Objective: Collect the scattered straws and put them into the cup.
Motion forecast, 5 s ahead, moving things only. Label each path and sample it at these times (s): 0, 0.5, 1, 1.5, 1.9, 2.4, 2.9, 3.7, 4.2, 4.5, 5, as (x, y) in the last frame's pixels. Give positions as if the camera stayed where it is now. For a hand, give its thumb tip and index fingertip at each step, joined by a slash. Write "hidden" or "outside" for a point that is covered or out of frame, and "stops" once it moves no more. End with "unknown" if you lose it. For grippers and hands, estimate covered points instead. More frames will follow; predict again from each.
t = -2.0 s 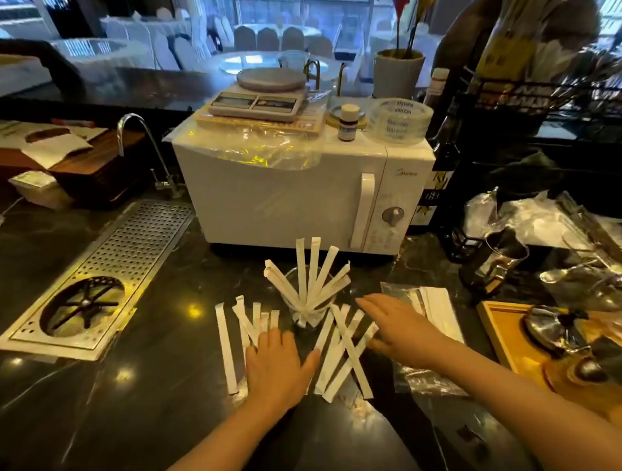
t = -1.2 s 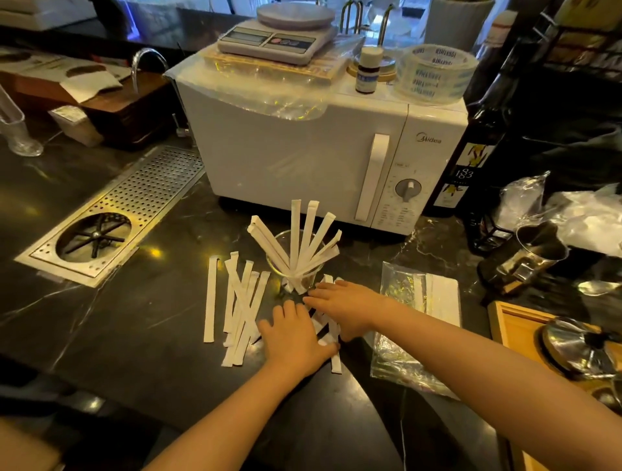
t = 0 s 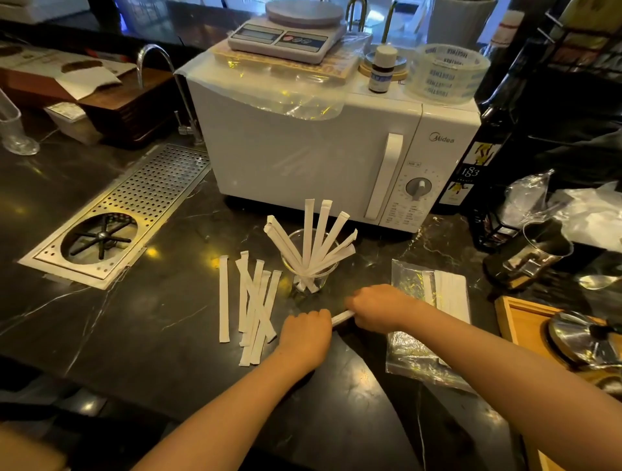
bunch of paper-wrapped straws: (339, 319) (302, 316) (230, 307) (160, 263) (151, 259) (144, 255) (157, 260) (153, 234) (197, 239) (202, 240) (236, 250)
bunch of paper-wrapped straws: (252, 309) (252, 309) (252, 309) (252, 309) (249, 305) (239, 303) (242, 295) (191, 246) (215, 243) (213, 242) (244, 251)
left hand: (323, 325)/(321, 317) (313, 316)/(321, 314) (247, 277)/(246, 288) (187, 251)/(186, 270) (178, 251)/(176, 267) (173, 249)/(164, 265) (184, 256)/(172, 272) (198, 239)/(200, 232) (228, 242)/(234, 240) (225, 237)/(233, 241) (242, 270)/(251, 252)
right hand: (353, 310)/(353, 303) (298, 300)/(295, 284) (247, 298)/(231, 274) (216, 292)/(239, 274) (214, 303)/(273, 289) (214, 301)/(251, 286) (237, 305)/(249, 296) (175, 250)/(170, 240) (199, 252)/(206, 235) (209, 270)/(228, 247) (208, 242)/(218, 246)

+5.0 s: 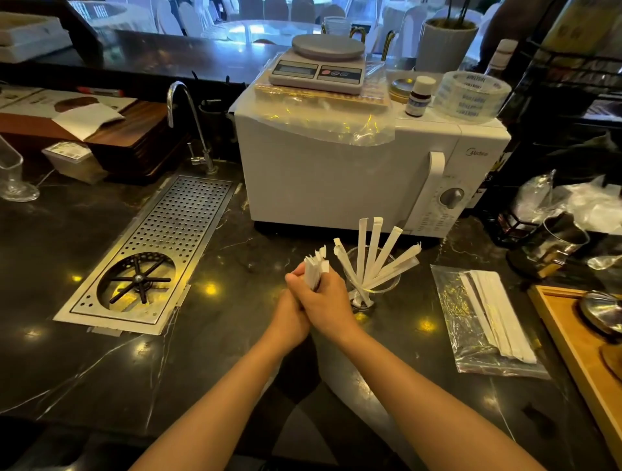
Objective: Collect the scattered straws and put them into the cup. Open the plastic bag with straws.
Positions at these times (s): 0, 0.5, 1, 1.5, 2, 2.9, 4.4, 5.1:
bunch of paper-wrapped straws: (314, 276) (307, 293) (349, 241) (405, 225) (385, 260) (377, 271) hidden hidden
bunch of paper-wrapped straws: (318, 276) (311, 293) (353, 241) (407, 226) (388, 261) (381, 271) hidden hidden
clear plastic zip bag: (485, 320) (485, 320) (485, 320) (485, 320) (485, 320) (485, 320) (489, 319) (525, 298)
batch of white wrapped straws: (497, 315) (497, 315) (497, 315) (497, 315) (497, 315) (497, 315) (502, 314) (522, 297)
left hand: (315, 295)/(317, 276) (316, 307)/(326, 295) (359, 254)/(369, 229) (413, 230)/(419, 214) (397, 240)/(401, 234) (376, 232)/(376, 198) (490, 346)/(457, 309) (512, 289)/(500, 258)
right hand: (287, 272)/(291, 275) (283, 296)/(290, 284) (324, 215)/(317, 222) (383, 195)/(382, 201) (374, 217)/(373, 202) (373, 244)/(377, 202) (512, 341)/(530, 328) (524, 306)/(531, 306)

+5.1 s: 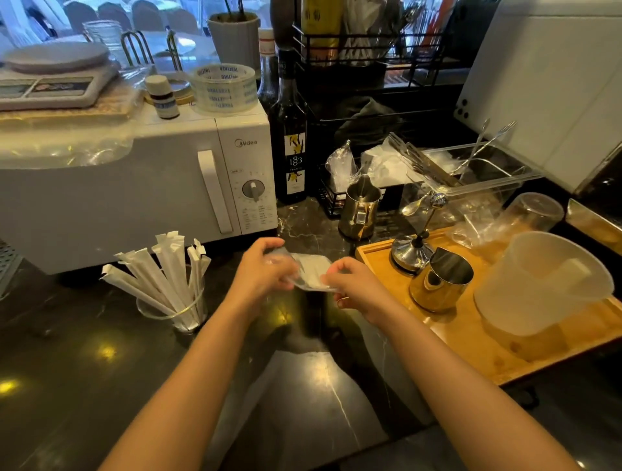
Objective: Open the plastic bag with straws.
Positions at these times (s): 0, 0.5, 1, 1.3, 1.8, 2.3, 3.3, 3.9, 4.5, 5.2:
clear plastic zip bag: (309, 271) (283, 255) (279, 258) (266, 255) (259, 263) (263, 263) (263, 251) (271, 233) stops
batch of white wrapped straws: (312, 270) (287, 262) (284, 271) (268, 276) (262, 283) (266, 282) (269, 269) (276, 247) (269, 239) (277, 250)
left hand: (297, 266)/(287, 239) (259, 213)/(270, 212) (280, 201)/(278, 204) (293, 212)/(296, 241) (284, 213)/(285, 246) (282, 213)/(284, 244) (281, 209)/(281, 229) (252, 207)/(256, 223) (248, 192)/(261, 210) (279, 189)/(276, 214)
right hand: (319, 276)/(324, 274) (290, 258)/(294, 262) (291, 231)/(299, 243) (273, 237)/(268, 243) (261, 230)/(262, 243) (268, 225)/(269, 244) (280, 223)/(274, 237) (311, 215)/(314, 229) (326, 240)/(319, 254) (336, 218)/(289, 251)

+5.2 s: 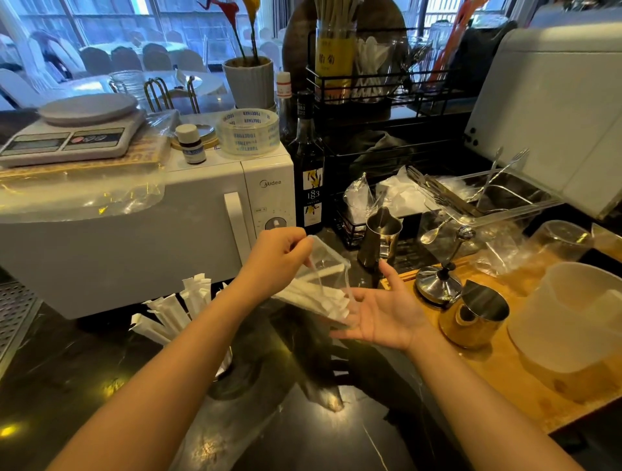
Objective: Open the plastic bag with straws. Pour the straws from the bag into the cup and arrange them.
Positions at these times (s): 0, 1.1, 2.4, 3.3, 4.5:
clear plastic zip bag: (313, 285) (282, 268) (170, 272) (176, 189) (333, 282)
batch of white wrapped straws: (313, 296) (279, 256) (193, 319) stops
left hand: (312, 233)/(308, 257) (263, 252)/(275, 240) (157, 271)/(150, 235) (148, 156)/(117, 161) (314, 295)/(306, 267)
right hand: (370, 259)/(317, 291) (275, 248)/(258, 230) (170, 264)/(150, 225) (214, 182)/(218, 169) (360, 287)/(363, 270)

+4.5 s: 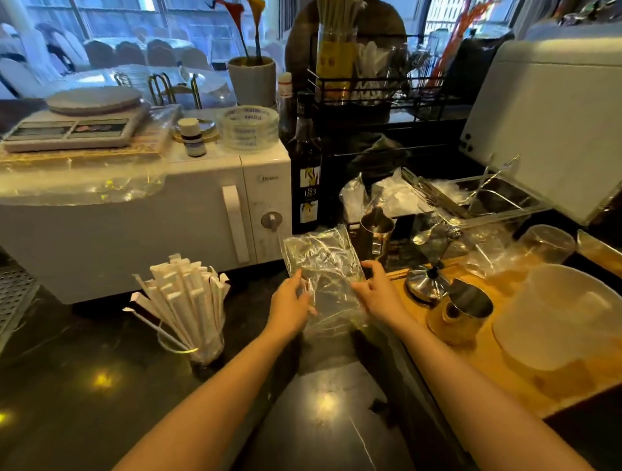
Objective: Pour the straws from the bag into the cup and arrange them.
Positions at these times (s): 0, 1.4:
clear plastic zip bag: (326, 277) (326, 310)
left hand: (306, 288)/(299, 261) (307, 309)/(297, 283)
right hand: (352, 282)/(355, 266) (334, 298)/(345, 269)

